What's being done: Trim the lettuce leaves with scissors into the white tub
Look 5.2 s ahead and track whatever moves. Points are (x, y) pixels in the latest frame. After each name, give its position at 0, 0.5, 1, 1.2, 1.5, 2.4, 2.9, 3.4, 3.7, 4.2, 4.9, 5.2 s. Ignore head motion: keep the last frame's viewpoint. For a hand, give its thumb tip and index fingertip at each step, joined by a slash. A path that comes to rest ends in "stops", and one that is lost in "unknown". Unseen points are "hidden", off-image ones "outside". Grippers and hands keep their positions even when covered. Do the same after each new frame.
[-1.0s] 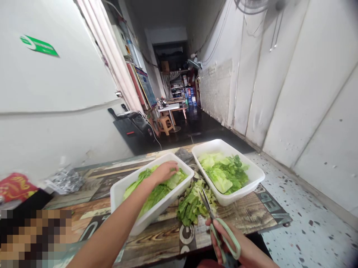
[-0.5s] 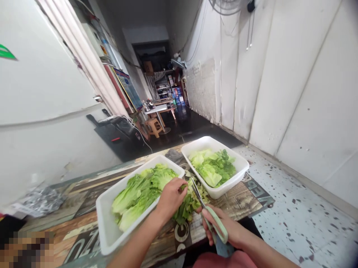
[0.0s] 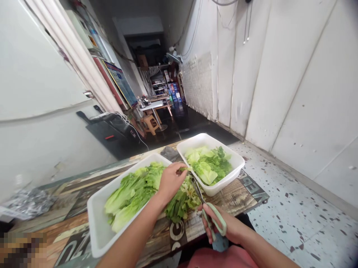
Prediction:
green-handled scissors: (206, 208) (205, 213) (202, 214) (202, 210) (203, 208) (206, 201) (205, 213) (204, 214) (205, 214) (206, 211) stops
pale lettuce leaf: hidden (162, 175) (157, 173) (175, 183) (176, 183) (181, 184) hidden hidden hidden hidden hidden hidden
lettuce leaf: hidden hidden hidden hidden hidden hidden hidden (163, 171) (159, 171) (183, 187) (180, 194) (180, 193)
left hand: (187, 172)/(190, 168) (155, 181)/(160, 170) (159, 176)/(158, 174) (179, 184)/(176, 182) unknown
right hand: (203, 203)/(201, 212) (203, 207)/(201, 214) (197, 211)/(195, 216) (194, 210)/(192, 212) (195, 209)/(195, 211) (204, 195)/(198, 204) (203, 205)/(197, 214) (202, 210)/(196, 216) (203, 210)/(197, 217) (204, 207)/(198, 212) stops

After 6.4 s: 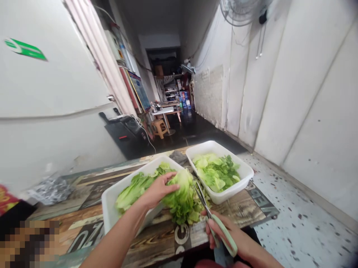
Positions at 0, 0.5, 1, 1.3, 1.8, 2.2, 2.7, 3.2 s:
green-handled scissors: (213, 219) (212, 219) (211, 222) (210, 212) (211, 216) (208, 221) stops
broad lettuce leaf: (181, 189) (186, 200) (182, 199) (185, 202) (197, 162) stops
green lettuce leaf: hidden hidden hidden hidden hidden hidden (161, 172) (153, 154)
left hand: (182, 185)/(181, 175) (194, 196)/(191, 193) (192, 195)/(189, 195) (195, 196)/(192, 196) (189, 156)/(190, 148) (162, 184)/(167, 175) (162, 169)/(165, 165) (150, 155)/(148, 153)
right hand: (207, 219)/(201, 218) (204, 220)/(204, 226) (204, 222)/(205, 229) (202, 209)/(207, 219) (210, 211)/(204, 218) (207, 215)/(201, 223) (206, 220)/(203, 228) (206, 221)/(201, 227)

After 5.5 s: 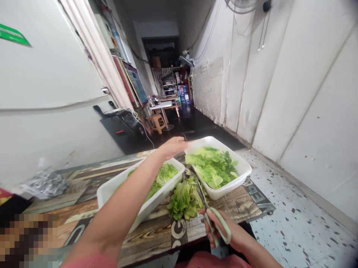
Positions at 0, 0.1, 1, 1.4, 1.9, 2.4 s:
small lettuce leaf: hidden hidden (170, 163) (188, 158) hidden hidden
left hand: (189, 145)/(188, 143) (177, 153)/(179, 149) (173, 164)/(170, 165) (189, 161)/(185, 162) (164, 173)/(169, 168) (172, 172)/(168, 172)
right hand: (207, 208)/(203, 217) (206, 209)/(203, 219) (204, 210)/(200, 216) (210, 211)/(204, 216) (205, 211)/(201, 218) (200, 212)/(196, 216)

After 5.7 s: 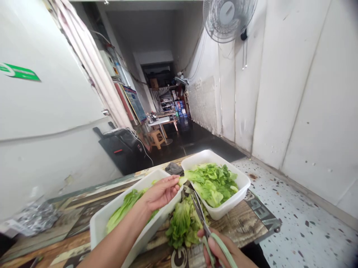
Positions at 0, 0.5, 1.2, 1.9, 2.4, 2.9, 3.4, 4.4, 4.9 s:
green-handled scissors: hidden (207, 245) (205, 239) (208, 239) (209, 241) (203, 244) (202, 234) (203, 238) (205, 240)
lettuce leaf: hidden hidden hidden hidden hidden (163, 188) (181, 205) hidden hidden

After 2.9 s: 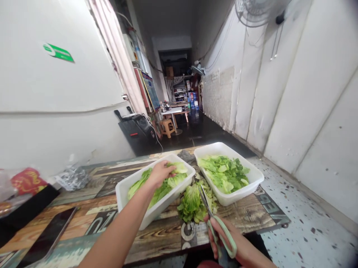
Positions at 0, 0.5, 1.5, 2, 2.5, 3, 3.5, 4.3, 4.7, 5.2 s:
green-handled scissors: (214, 222) (213, 213) (213, 217) (215, 219) (212, 215) (215, 212) (217, 210) (214, 214) (217, 217) (212, 216)
lettuce leaf: (178, 170) (195, 186) hidden hidden hidden hidden hidden hidden hidden hidden
long lettuce leaf: hidden hidden hidden (175, 166) (189, 181) (192, 186) (193, 188) hidden hidden hidden
left hand: (178, 167)/(174, 167) (196, 186)/(188, 186) (177, 177)/(177, 171) (174, 161)/(172, 160) (191, 183)/(183, 177) (195, 188)/(189, 181) (196, 192)/(190, 184) (177, 173)/(174, 170) (181, 171)/(178, 167) (176, 172)/(174, 170)
right hand: (210, 216)/(204, 221) (208, 207)/(207, 218) (212, 212)/(207, 220) (213, 214)/(206, 219) (208, 211)/(204, 219) (209, 206)/(209, 217) (212, 200)/(207, 209) (214, 208)/(207, 216) (215, 209)/(208, 215) (210, 211)/(202, 216)

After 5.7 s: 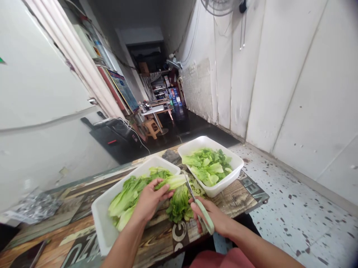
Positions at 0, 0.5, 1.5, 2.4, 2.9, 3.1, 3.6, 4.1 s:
green-handled scissors: (199, 205) (198, 212) (202, 207) (203, 211) (204, 213) (204, 214) (200, 212) (195, 207)
large lettuce leaf: hidden hidden hidden hidden hidden (163, 178) (146, 171) (164, 186)
left hand: (172, 185)/(165, 181) (167, 184)/(166, 183) (171, 189)/(171, 185) (158, 178)/(163, 172) (157, 184)/(163, 181) (156, 186)/(161, 181) (146, 167)/(149, 171) (161, 171)/(168, 181)
right hand: (190, 202)/(190, 207) (190, 215)/(190, 210) (191, 208)/(195, 212) (197, 210)/(197, 217) (200, 213)/(198, 216) (201, 215)/(198, 217) (193, 212)/(193, 216) (186, 207)/(185, 207)

